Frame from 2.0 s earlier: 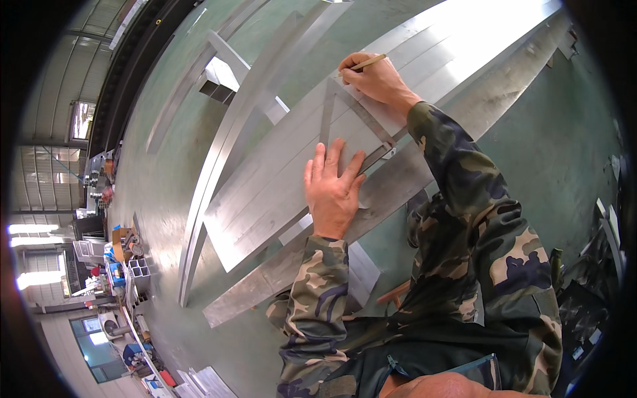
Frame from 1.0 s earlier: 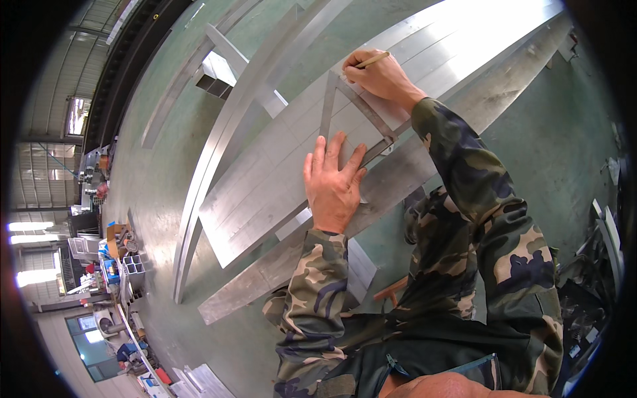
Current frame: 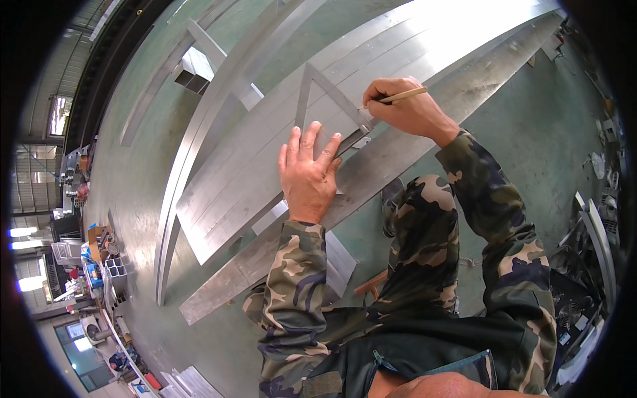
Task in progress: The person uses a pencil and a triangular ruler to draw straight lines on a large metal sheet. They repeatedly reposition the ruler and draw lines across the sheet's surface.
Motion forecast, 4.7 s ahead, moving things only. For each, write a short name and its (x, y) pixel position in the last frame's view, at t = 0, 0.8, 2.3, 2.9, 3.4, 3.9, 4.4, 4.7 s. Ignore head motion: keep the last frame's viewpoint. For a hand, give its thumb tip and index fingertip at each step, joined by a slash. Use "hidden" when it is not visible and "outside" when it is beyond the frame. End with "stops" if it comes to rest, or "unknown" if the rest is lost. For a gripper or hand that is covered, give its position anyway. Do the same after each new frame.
wooden pencil: (396, 98) (464, 214) hidden hidden (493, 181) (440, 131) (369, 121) (371, 123)
metal triangular ruler: (325, 116) (324, 115) (293, 145) (266, 160) (277, 149) (306, 131) (309, 140) (310, 139)
left hand: (336, 159)/(339, 135) (338, 152)/(339, 129) (305, 185)/(272, 159) (279, 192)/(266, 174) (305, 169)/(298, 156) (334, 153)/(330, 137) (328, 173)/(324, 156) (328, 176)/(324, 157)
right hand: (372, 105)/(371, 103) (463, 206)/(459, 200) (451, 220)/(450, 220) (453, 235)/(452, 238) (484, 174)/(480, 177) (413, 124)/(403, 101) (360, 150)/(338, 116) (361, 151)/(342, 115)

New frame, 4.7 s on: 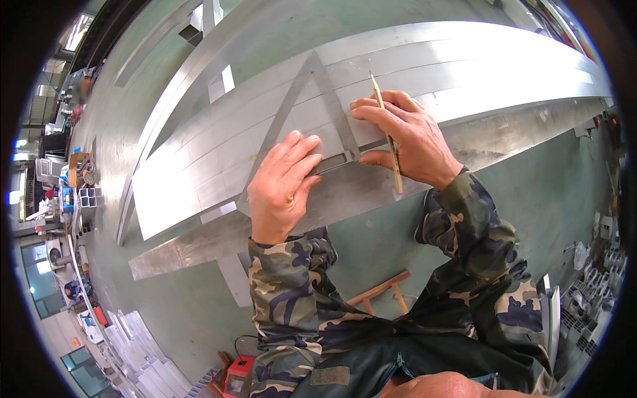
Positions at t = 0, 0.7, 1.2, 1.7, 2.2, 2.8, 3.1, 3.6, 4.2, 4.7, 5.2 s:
wooden pencil: (387, 134) (385, 132) (386, 132) (386, 129) (392, 127) (371, 48) (371, 46) (371, 50) (389, 82) (419, 138) (471, 99)
left hand: (315, 179)/(317, 156) (310, 179)/(316, 158) (315, 180)/(319, 156) (315, 177)/(320, 154) (317, 175)/(318, 151) (325, 172)/(321, 146) (327, 171)/(320, 147) (328, 169)/(322, 147) (327, 164)/(322, 142) (327, 164)/(320, 143) (321, 174)/(307, 129)
right hand: (363, 163)/(356, 114) (359, 164)/(355, 110) (360, 165)/(354, 110) (361, 162)/(355, 107) (367, 145)/(358, 93) (343, 48)/(340, 45) (341, 48)/(339, 47) (342, 51)/(340, 49) (360, 85)/(357, 82) (387, 137)/(382, 136) (446, 77)/(434, 61)

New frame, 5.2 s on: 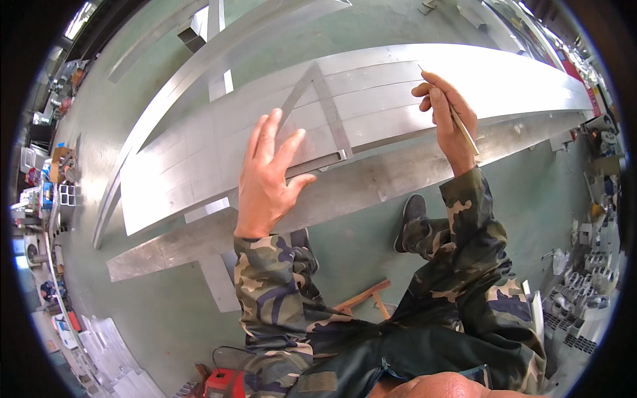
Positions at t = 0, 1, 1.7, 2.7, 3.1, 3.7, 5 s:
wooden pencil: (451, 111) (398, 135) (393, 138) (391, 137) (390, 137) (392, 136) (378, 59)
metal triangular ruler: (308, 129) (320, 120) (321, 119) (320, 118) (320, 117) (321, 117) (325, 120)
left hand: (307, 179)/(298, 135) (324, 175)/(335, 146) (310, 177)/(319, 149) (311, 176)/(319, 148) (310, 176)/(318, 149) (310, 175)/(319, 148) (323, 171)/(312, 136)
right hand: (429, 91)/(419, 77) (372, 160)/(374, 104) (364, 159)/(371, 106) (361, 160)/(368, 104) (362, 160)/(369, 105) (363, 162)/(369, 104) (353, 55)/(350, 53)

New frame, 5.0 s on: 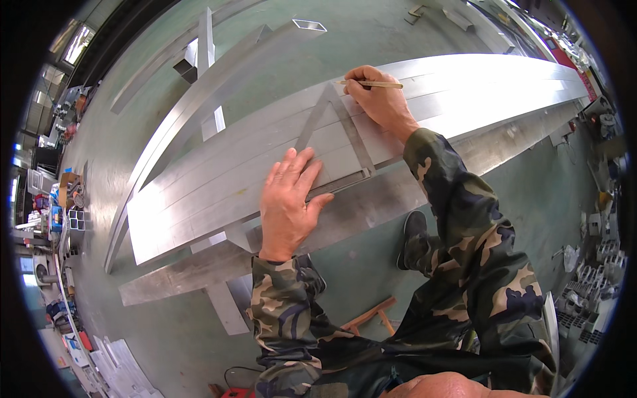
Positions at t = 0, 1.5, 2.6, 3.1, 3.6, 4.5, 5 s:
wooden pencil: (373, 84) (405, 133) (430, 147) (418, 149) (418, 150) (425, 146) (394, 79)
metal triangular ruler: (327, 148) (329, 146) (334, 142) (348, 137) stops
left hand: (329, 196)/(317, 164) (329, 193)/(319, 161) (330, 194)/(339, 172) (344, 189)/(353, 166) (345, 188)/(353, 166) (341, 188)/(343, 162) (347, 190)/(344, 165)
right hand: (349, 83)/(347, 81) (378, 133)/(375, 131) (402, 155)/(409, 117) (388, 172)/(401, 117) (387, 173)/(400, 118) (399, 151)/(407, 109) (372, 76)/(367, 74)

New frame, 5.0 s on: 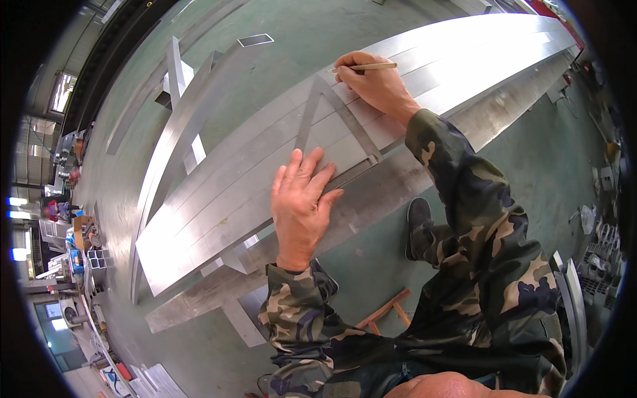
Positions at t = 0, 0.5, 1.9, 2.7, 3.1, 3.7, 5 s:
wooden pencil: (365, 67) (357, 67) (449, 122) (427, 130) (425, 131) (430, 130) (378, 60)
metal triangular ruler: (330, 138) (332, 137) (329, 138) (353, 123) stops
left hand: (337, 192)/(330, 168) (339, 192)/(331, 168) (337, 191)/(337, 170) (355, 179)/(362, 154) (356, 182)/(359, 158) (350, 179)/(355, 155) (362, 180)/(360, 159)
right hand: (340, 69)/(336, 68) (331, 71)/(329, 69) (418, 119)/(422, 86) (397, 155)/(409, 100) (395, 154)/(407, 99) (402, 140)/(411, 93) (355, 63)/(353, 59)

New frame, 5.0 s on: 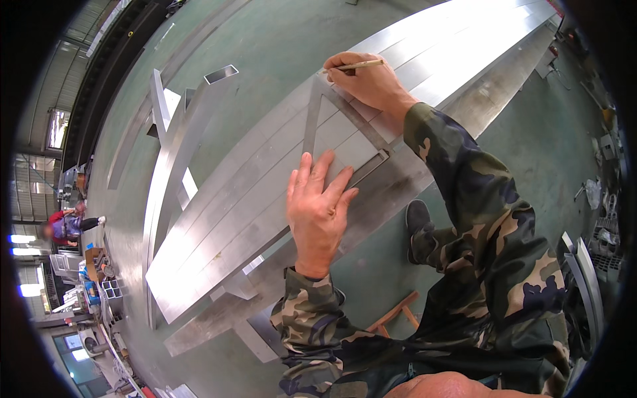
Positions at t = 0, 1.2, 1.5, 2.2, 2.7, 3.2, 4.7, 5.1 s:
wooden pencil: (354, 66) (441, 139) (452, 122) (426, 130) (420, 124) (420, 128) (360, 56) (375, 65)
metal triangular ruler: (337, 138) (333, 139) (333, 138) (331, 144) (357, 120) (358, 124) (354, 129) (348, 128)
left hand: (352, 191)/(348, 171) (347, 190)/(344, 167) (341, 190)/(342, 168) (337, 200)/(340, 176) (362, 176)/(364, 153) (355, 183)/(357, 157) (365, 183)/(362, 162) (363, 180)/(360, 159)
right hand: (331, 72)/(329, 68) (414, 143)/(408, 141) (425, 109)/(420, 88) (401, 151)/(408, 96) (401, 147)/(407, 90) (398, 152)/(406, 93) (344, 62)/(340, 61) (361, 71)/(356, 71)

